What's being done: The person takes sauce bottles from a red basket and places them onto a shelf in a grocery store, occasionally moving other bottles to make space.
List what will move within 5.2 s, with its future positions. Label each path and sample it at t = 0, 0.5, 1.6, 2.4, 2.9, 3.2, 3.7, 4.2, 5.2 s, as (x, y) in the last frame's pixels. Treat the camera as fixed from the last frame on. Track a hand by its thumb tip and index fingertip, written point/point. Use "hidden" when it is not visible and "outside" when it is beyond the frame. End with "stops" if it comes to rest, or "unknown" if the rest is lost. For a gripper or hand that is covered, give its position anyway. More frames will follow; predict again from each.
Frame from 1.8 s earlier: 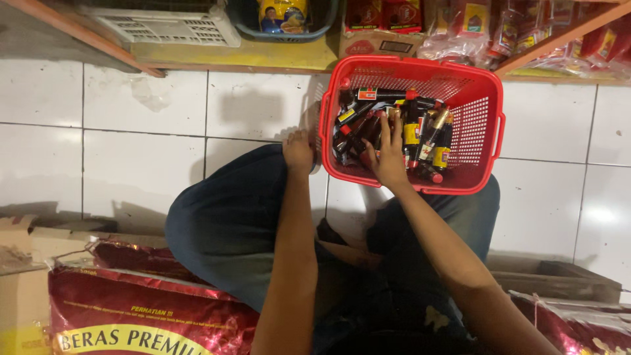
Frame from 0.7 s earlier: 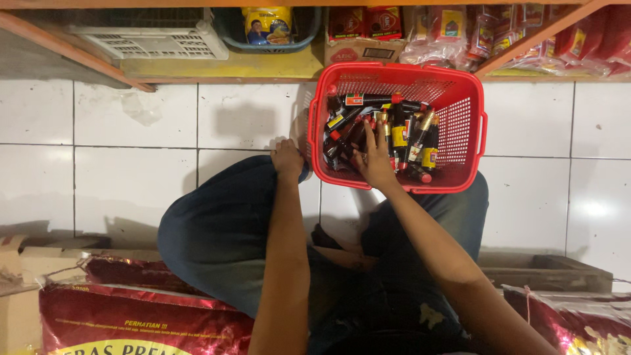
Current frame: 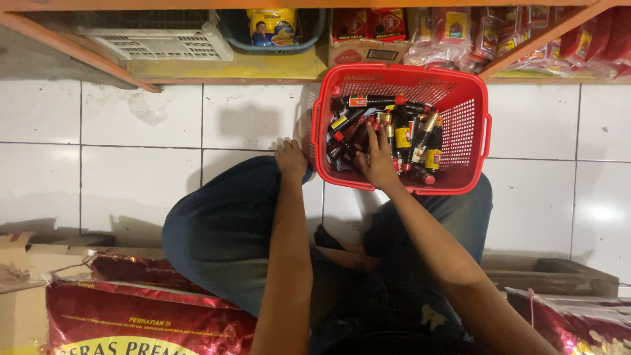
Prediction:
dark sauce bottle with green label and red cap: (371, 101) (371, 101) (371, 101) (371, 101) (362, 110) (362, 118) (363, 135) (343, 128) (337, 127)
dark bottle with yellow label and orange cap: (402, 134) (402, 134) (402, 134) (402, 134) (402, 134) (402, 134) (402, 134) (372, 128) (336, 131)
left hand: (303, 154)/(294, 142) (302, 151)/(294, 140) (301, 153)/(295, 144) (326, 116)/(323, 98) (338, 140)/(347, 117) (345, 133)/(350, 115) (369, 145)/(349, 130) (357, 131)/(339, 124) (351, 127)/(338, 125)
right hand: (358, 155)/(370, 123) (312, 151)/(306, 129) (310, 155)/(303, 134) (361, 141)/(366, 118) (374, 126)/(381, 109) (379, 150)/(380, 138) (414, 118)/(421, 96) (388, 141)/(393, 123) (371, 154)/(375, 139)

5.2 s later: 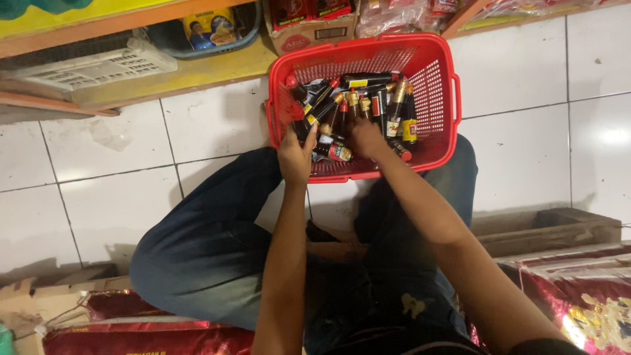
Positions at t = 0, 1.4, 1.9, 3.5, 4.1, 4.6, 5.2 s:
right hand: (350, 144)/(352, 128) (338, 127)/(340, 104) (356, 150)/(359, 130) unknown

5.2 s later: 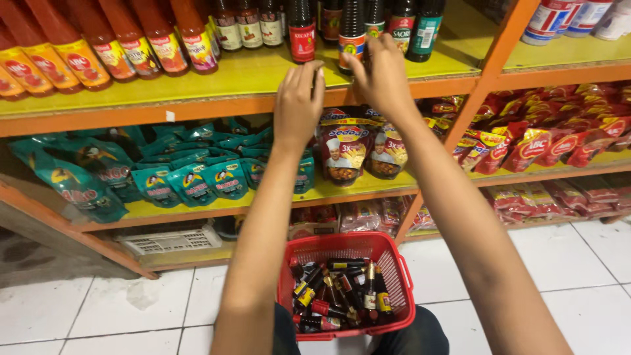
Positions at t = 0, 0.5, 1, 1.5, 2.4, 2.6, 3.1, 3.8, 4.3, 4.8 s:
dark sauce bottle with orange label and red cap: (352, 35) (331, 22) (327, 20) hidden hidden hidden hidden hidden hidden hidden
dark sauce bottle with orange label and red cap: hidden hidden hidden hidden hidden hidden hidden (376, 276) (317, 261) (277, 258)
left hand: (319, 72)/(318, 66) (313, 72)/(311, 64) (314, 69)/(312, 65) (331, 170)/(327, 143) (327, 291)/(320, 272) (326, 295)/(316, 275) (322, 297)/(316, 279) (329, 291)/(330, 284) (323, 262)/(322, 261) (281, 255)/(281, 248)
right hand: (346, 55)/(362, 48) (324, 41)/(341, 50) (328, 35)/(341, 41) (351, 195)/(351, 180) (351, 280)/(355, 273) (333, 265)/(335, 249) (327, 268)/(327, 250) (371, 276)/(377, 275) (347, 280)/(345, 276) (341, 287)/(347, 276)

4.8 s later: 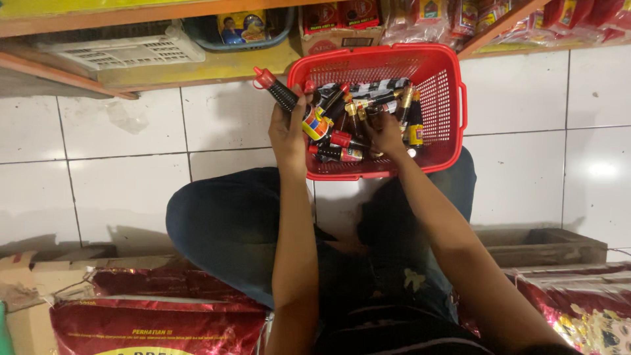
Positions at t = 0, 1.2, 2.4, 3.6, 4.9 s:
dark sauce bottle with orange label and red cap: (294, 105) (335, 113) hidden hidden hidden
dark sauce bottle with green label and red cap: (378, 120) (415, 108) hidden hidden hidden
left hand: (300, 101)/(298, 88) (343, 106)/(342, 96) unknown
right hand: (368, 129)/(377, 115) (419, 125)/(416, 116) unknown

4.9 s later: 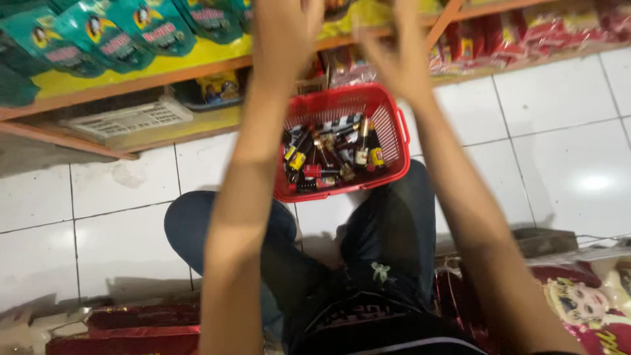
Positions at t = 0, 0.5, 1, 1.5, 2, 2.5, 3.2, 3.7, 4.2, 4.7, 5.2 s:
dark bottle with red label and gold neck: (323, 172) (323, 172) (302, 171) (307, 158) (296, 158) (275, 162) (258, 162) (266, 159) (274, 162) (287, 168) outside
Saori sauce bottle with pink-red label and red cap: (315, 183) (315, 183) (315, 183) (315, 183) (315, 183) (315, 183) (323, 190) (335, 169) (330, 173) (378, 131) outside
left hand: (309, 3)/outside (301, 197)/(303, 181) (289, 195)/(290, 173) (286, 195)/(278, 173) (290, 188)/(282, 169) (304, 186)/(286, 177) (288, 183)/(275, 180) (292, 180)/(271, 175) (290, 181)/(271, 176) (308, 172)/(295, 165) outside
right hand: (369, 43)/(384, 12) (363, 187)/(367, 174) (332, 191)/(331, 178) (332, 180)/(335, 169) (334, 186)/(333, 178) (328, 170)/(323, 167) (324, 196)/(321, 186) (342, 177)/(343, 173) (334, 180)/(337, 179) (382, 146)/(374, 133) outside

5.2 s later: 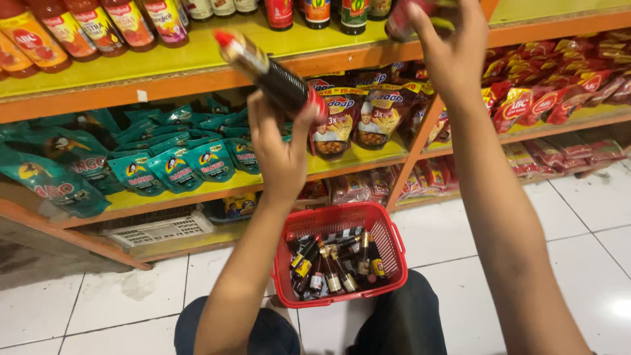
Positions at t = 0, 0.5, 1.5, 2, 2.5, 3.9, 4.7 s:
dark bottle with red label and gold neck: (276, 81) outside (273, 6) (284, 9) hidden hidden hidden
Saori sauce bottle with pink-red label and red cap: (409, 15) outside outside (387, 1) hidden hidden hidden
dark sauce bottle with teal label and red cap: hidden hidden hidden hidden hidden (347, 262) (304, 250)
left hand: (310, 108)/(295, 92) (302, 8)/outside (278, 18)/outside (285, 20)/outside (296, 60)/(280, 52) (347, 273)/(336, 256) (309, 247)/(307, 242)
right hand: (408, 12)/outside (373, 12)/(399, 4) (379, 19)/(402, 5) (378, 19)/(401, 8) unknown

